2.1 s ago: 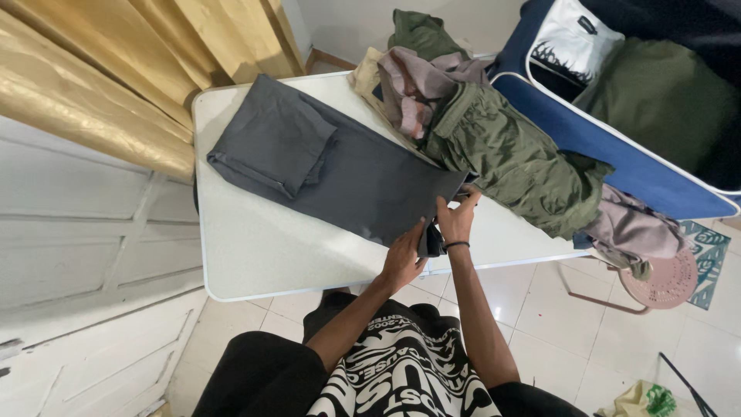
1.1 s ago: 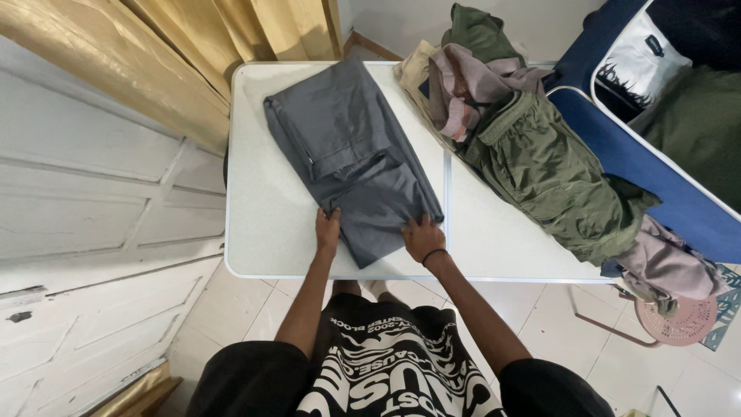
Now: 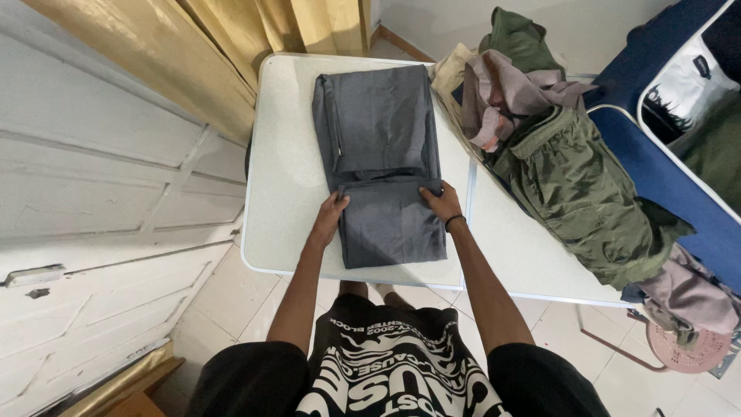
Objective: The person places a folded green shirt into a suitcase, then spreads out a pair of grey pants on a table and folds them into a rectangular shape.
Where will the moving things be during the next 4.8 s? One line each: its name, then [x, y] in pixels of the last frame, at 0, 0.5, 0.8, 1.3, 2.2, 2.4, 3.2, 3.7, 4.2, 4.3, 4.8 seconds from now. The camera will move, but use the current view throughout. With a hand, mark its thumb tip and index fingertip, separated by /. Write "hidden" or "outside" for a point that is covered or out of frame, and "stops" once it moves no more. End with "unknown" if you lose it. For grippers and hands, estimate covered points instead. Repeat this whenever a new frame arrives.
grey pants: [382, 164] [381, 164] [377, 163] [378, 164] [375, 164] [377, 164] [375, 166] [375, 171] [376, 184] [379, 187] [376, 172]
left hand: [348, 197]/[347, 192] [358, 198]/[346, 181] [357, 198]/[346, 185] [342, 188]/[338, 182] [359, 213]/[351, 191] [358, 221]/[348, 197] [359, 242]/[352, 218] [346, 273]/[346, 259] [336, 269]/[334, 261] [335, 265]/[333, 258] [325, 184]/[326, 186]
right hand: [419, 188]/[427, 187] [419, 190]/[428, 183] [413, 191]/[417, 185] [418, 178]/[424, 172] [405, 213]/[417, 187] [406, 221]/[418, 196] [414, 240]/[425, 212] [432, 268]/[431, 257] [439, 267]/[438, 258] [441, 264]/[440, 254] [434, 186]/[435, 176]

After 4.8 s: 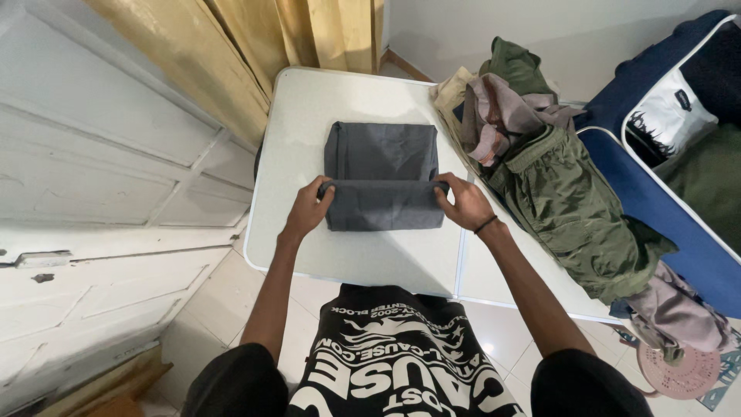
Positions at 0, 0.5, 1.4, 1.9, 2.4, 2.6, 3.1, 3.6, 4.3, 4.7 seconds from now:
grey pants: [382, 177] [383, 172] [381, 169] [383, 172] [384, 175] [384, 176] [406, 202] stops
left hand: [333, 188]/[333, 190] [340, 153]/[341, 156] [374, 176]/[373, 155] [378, 177]/[372, 153] [375, 177]/[367, 153] [372, 176]/[366, 154] [384, 220]/[375, 212] [389, 224]/[387, 200] [400, 201]/[399, 174] [416, 182]/[421, 159]
right hand: [437, 192]/[438, 182] [425, 152]/[427, 149] [400, 164]/[402, 148] [390, 176]/[398, 154] [404, 179]/[418, 155] [405, 179]/[417, 155] [415, 181]/[397, 159] [413, 224]/[425, 201] [423, 197]/[433, 177] [420, 182]/[427, 162]

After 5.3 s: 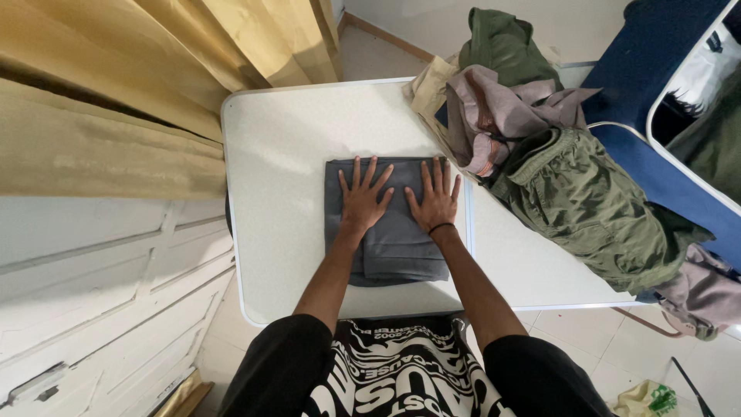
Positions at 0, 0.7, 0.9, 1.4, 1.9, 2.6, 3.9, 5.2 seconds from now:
grey pants: [388, 220] [375, 221] [377, 222] [379, 222] [372, 220] [395, 225] stops
left hand: [392, 191]/[391, 166] [389, 229]/[382, 204] [389, 249]/[380, 223] [379, 250]/[372, 227] [370, 259]/[348, 238] [385, 246]/[378, 222] [402, 187]/[388, 160] [388, 227]/[381, 202]
right hand: [407, 189]/[424, 161] [393, 226]/[401, 201] [386, 246]/[397, 219] [409, 251]/[418, 224] [414, 240]/[419, 219] [405, 256]/[412, 229] [422, 190]/[442, 166] [402, 230]/[417, 206]

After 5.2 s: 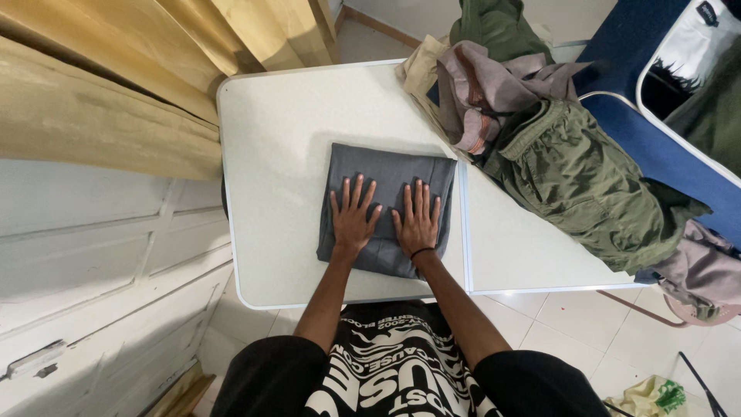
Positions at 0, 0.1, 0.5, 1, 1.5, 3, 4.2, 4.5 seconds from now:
grey pants: [387, 210] [388, 210] [387, 212] [390, 216] [388, 216] [392, 238] [377, 185] [380, 180]
left hand: [380, 207]/[373, 182] [375, 209]/[366, 184] [371, 211]/[361, 186] [352, 209]/[322, 191] [346, 221]/[329, 225] [332, 240]/[336, 216] [340, 181]/[331, 163] [404, 177]/[413, 157]
right hand: [394, 211]/[408, 186] [395, 211]/[410, 186] [406, 214]/[428, 189] [421, 215]/[459, 195] [424, 219]/[448, 218] [460, 232]/[448, 210] [433, 185]/[443, 172] [432, 191]/[446, 185]

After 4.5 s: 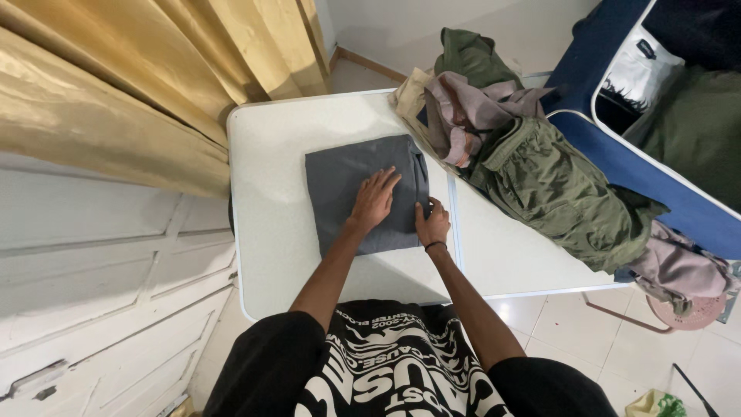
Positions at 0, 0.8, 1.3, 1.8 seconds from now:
left hand: [390, 193]/[397, 174] [407, 173]/[408, 148] [405, 172]/[406, 151] [360, 174]/[353, 151]
right hand: [416, 206]/[429, 200] [416, 166]/[420, 169] [425, 168]/[430, 163] [387, 183]/[398, 162]

